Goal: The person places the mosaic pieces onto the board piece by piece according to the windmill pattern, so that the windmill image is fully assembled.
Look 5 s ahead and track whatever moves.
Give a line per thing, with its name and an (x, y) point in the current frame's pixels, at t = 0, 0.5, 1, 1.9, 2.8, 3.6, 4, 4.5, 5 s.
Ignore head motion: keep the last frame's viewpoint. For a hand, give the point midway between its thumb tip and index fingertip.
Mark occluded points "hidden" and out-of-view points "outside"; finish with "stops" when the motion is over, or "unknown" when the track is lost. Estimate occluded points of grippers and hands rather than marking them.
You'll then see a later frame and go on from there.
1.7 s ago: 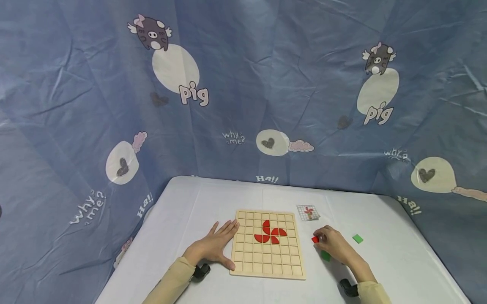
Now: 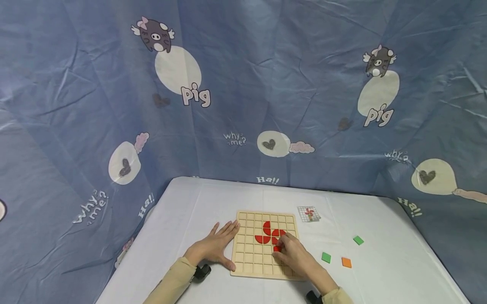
green square mosaic tile: (358, 240) (358, 240) (358, 240) (358, 240) (358, 241) (357, 239) (355, 239) (333, 232) (300, 234)
right hand: (270, 250) (269, 250) (269, 249) (300, 233) (354, 237) (355, 240) (352, 240) (327, 233) (293, 235)

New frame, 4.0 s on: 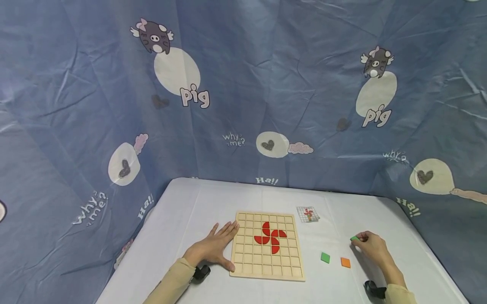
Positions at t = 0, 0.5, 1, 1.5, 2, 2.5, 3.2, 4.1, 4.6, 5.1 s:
green square mosaic tile: (354, 239) (332, 232) (299, 235) (272, 245) (267, 249) stops
right hand: (351, 240) (326, 233) (293, 235) (267, 246) (261, 250) (260, 250) (260, 249) (314, 243) (338, 256) (339, 261)

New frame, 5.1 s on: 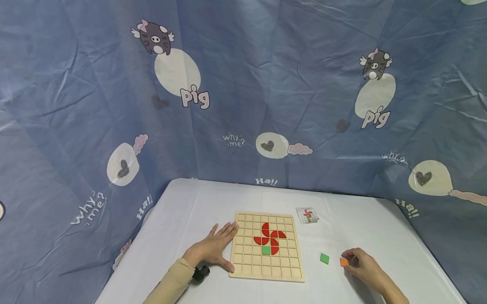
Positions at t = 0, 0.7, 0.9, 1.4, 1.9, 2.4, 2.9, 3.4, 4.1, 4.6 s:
orange square mosaic tile: (344, 262) (340, 257) (332, 252) (295, 249) (271, 255) (266, 259) stops
right hand: (338, 262) (334, 258) (325, 253) (288, 250) (265, 256) (260, 260) (259, 260) (259, 260) (260, 260) (276, 255)

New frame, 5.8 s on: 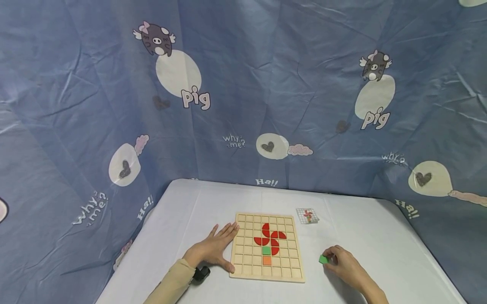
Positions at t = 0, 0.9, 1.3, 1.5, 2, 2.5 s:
green square mosaic tile: (323, 259) (300, 255) (280, 261) (272, 265) (267, 268) (267, 268)
right hand: (318, 262) (295, 257) (276, 262) (267, 267) (261, 270) (261, 269)

